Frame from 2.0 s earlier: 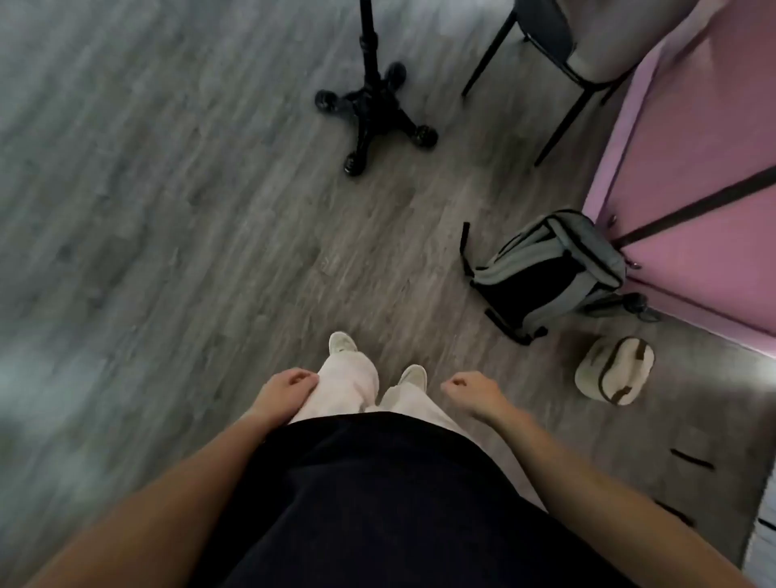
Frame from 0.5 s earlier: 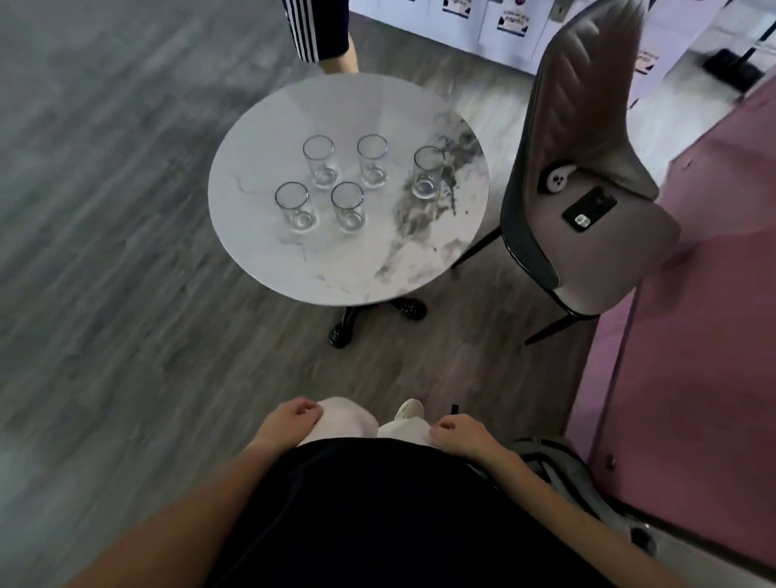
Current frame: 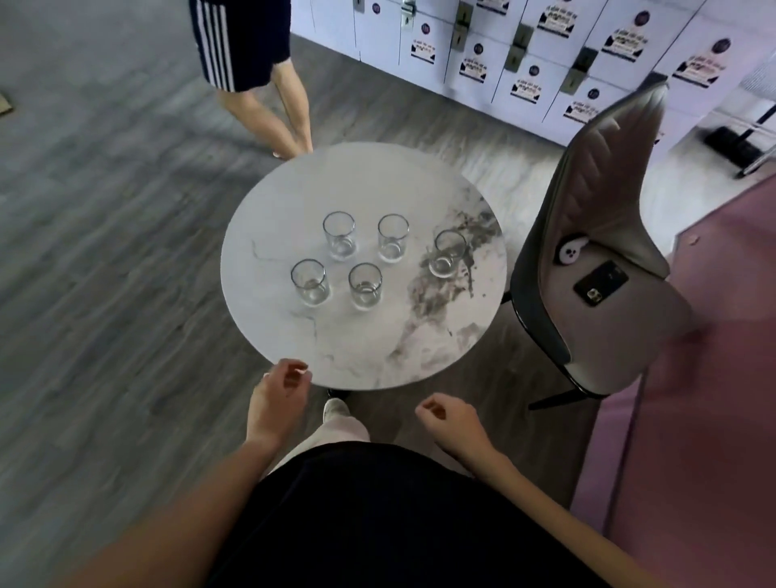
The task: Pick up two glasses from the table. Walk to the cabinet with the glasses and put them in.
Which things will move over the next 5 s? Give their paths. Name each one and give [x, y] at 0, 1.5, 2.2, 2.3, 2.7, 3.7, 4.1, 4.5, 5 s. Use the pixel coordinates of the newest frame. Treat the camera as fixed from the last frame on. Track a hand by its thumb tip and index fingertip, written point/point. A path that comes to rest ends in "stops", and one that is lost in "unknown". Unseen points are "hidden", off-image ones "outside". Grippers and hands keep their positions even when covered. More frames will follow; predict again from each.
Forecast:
clear drinking glass: [310, 282] [248, 167] outside outside outside hidden hidden hidden hidden
clear drinking glass: [365, 286] [325, 152] outside outside outside hidden hidden hidden hidden
left hand: [309, 376]/[308, 371] [247, 181]/[235, 157] outside outside outside unknown
right hand: [419, 412]/[417, 418] [322, 162]/[334, 163] outside outside outside unknown

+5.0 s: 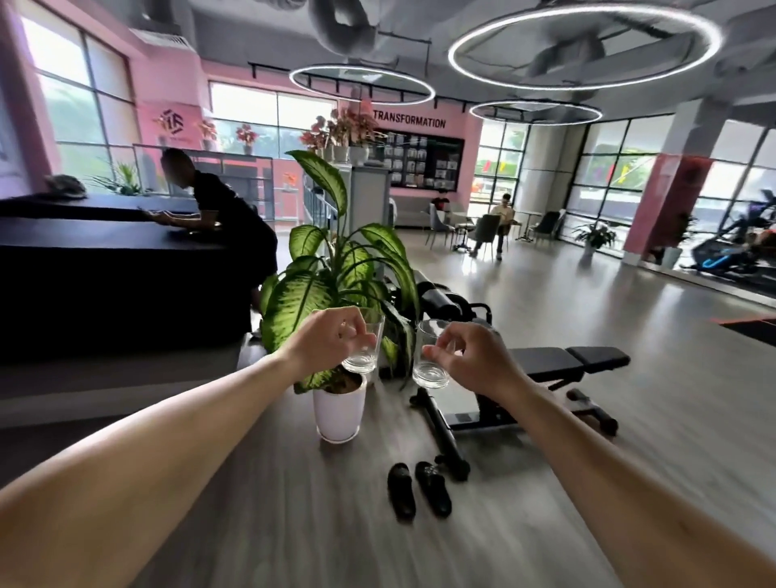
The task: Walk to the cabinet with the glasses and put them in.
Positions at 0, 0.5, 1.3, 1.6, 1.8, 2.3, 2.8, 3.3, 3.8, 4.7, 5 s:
clear drinking glass: [363, 341] [335, 270] [218, 233] [149, 224] [132, 221] outside outside outside outside outside outside
clear drinking glass: [433, 354] [384, 268] [258, 223] [190, 213] [172, 215] [53, 221] outside outside outside outside outside
left hand: [378, 342]/[365, 339] [343, 268]/[334, 268] [223, 230]/[217, 232] [156, 221]/[150, 223] [141, 215]/[128, 220] outside outside outside outside outside outside
right hand: [424, 352]/[441, 358] [378, 268]/[389, 270] [253, 221]/[261, 222] [186, 213]/[196, 214] [168, 213]/[175, 215] [49, 220]/[56, 221] outside outside outside outside outside

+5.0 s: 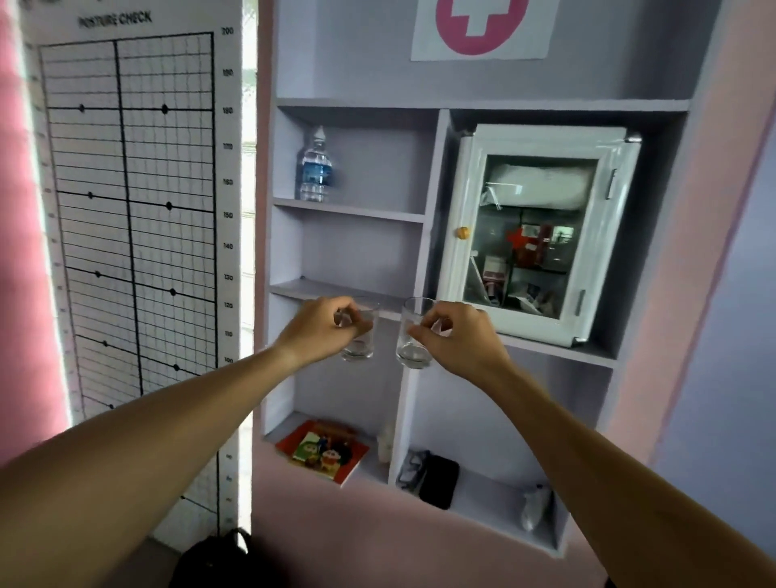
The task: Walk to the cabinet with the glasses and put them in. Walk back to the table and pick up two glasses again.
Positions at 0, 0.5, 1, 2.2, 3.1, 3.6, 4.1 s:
clear drinking glass: [358, 332] [303, 276] [292, 266] stops
clear drinking glass: [417, 333] [347, 282] [327, 270] [314, 265] [307, 262] stops
left hand: [372, 325]/[362, 326] [313, 276]/[304, 278] [300, 268]/[293, 265] [301, 263]/[292, 250] [299, 268]/[301, 263] [298, 276]/[301, 265] [206, 313]/[199, 308]
right hand: [409, 326]/[421, 334] [341, 279]/[349, 282] [326, 268]/[330, 271] [320, 265]/[324, 261] [322, 277]/[312, 268] [318, 274]/[312, 264] [236, 290]/[239, 292]

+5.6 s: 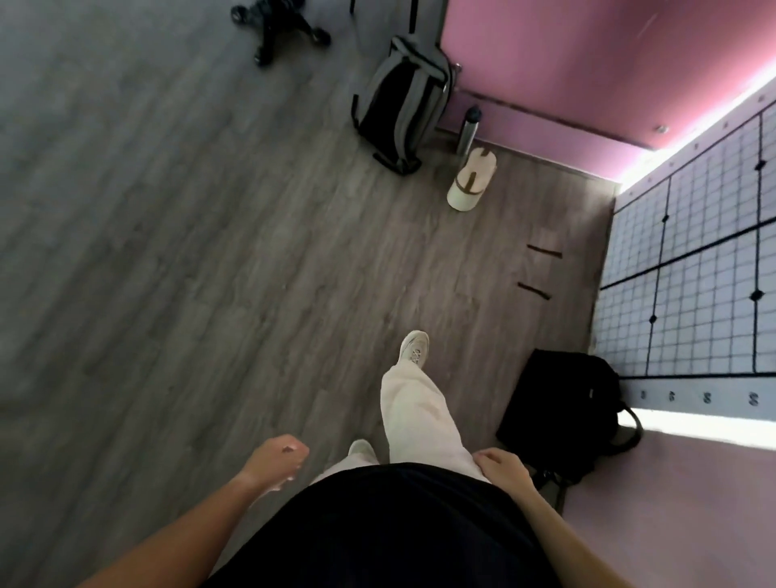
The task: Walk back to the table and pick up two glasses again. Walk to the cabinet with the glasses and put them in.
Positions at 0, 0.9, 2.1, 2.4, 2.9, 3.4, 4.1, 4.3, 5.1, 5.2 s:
left hand: [301, 457]/[300, 466] [312, 235]/[315, 240] outside outside outside outside outside outside outside outside
right hand: [475, 462]/[466, 468] [464, 238]/[464, 245] outside outside outside outside outside outside outside outside

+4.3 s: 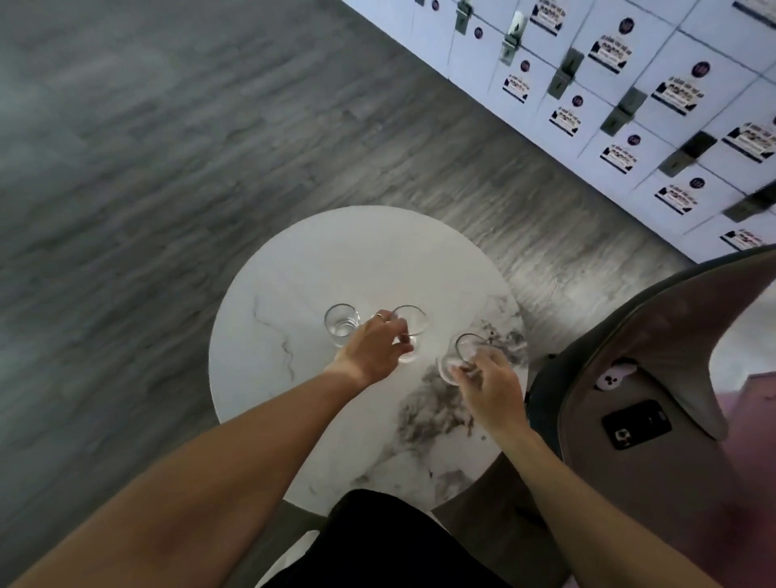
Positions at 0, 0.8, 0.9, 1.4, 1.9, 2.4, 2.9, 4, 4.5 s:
clear drinking glass: [407, 332] outside outside hidden hidden hidden hidden hidden hidden
clear drinking glass: [464, 358] [41, 101] outside outside hidden hidden hidden hidden hidden
left hand: [408, 342]/[402, 338] outside outside unknown
right hand: [454, 369]/[462, 367] outside/[63, 111] outside outside unknown

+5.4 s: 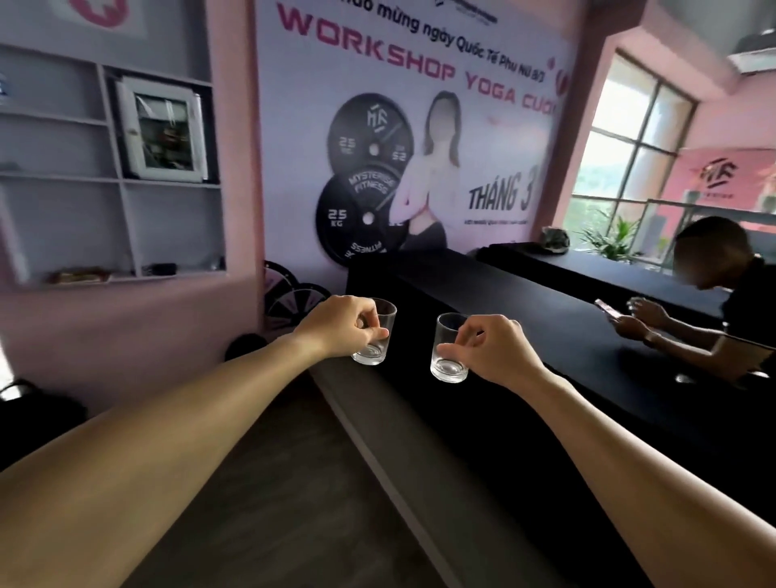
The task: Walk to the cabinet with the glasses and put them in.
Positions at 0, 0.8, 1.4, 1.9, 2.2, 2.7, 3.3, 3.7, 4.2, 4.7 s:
clear drinking glass: [373, 332] [288, 233] [220, 205] [150, 186] [119, 185] [73, 165] [28, 159] stops
clear drinking glass: [451, 348] [330, 238] [257, 207] [189, 191] [155, 187] [104, 165] [61, 157] [44, 158] [36, 157] [30, 156]
left hand: [387, 335]/[372, 335] [297, 234]/[289, 234] [228, 205]/[221, 205] [158, 187]/[152, 186] [128, 186]/[121, 185] [80, 166]/[75, 167] [35, 158]/[29, 158] [34, 155]/[17, 151] [35, 156]/[12, 144] [37, 155]/[10, 143]
right hand: [438, 353]/[456, 349] [324, 240]/[336, 239] [251, 208]/[261, 208] [180, 190]/[191, 191] [148, 188]/[158, 188] [98, 166]/[106, 166] [56, 159]/[64, 158] [38, 158]/[46, 158] [29, 156]/[34, 149] [38, 158]/[35, 152]

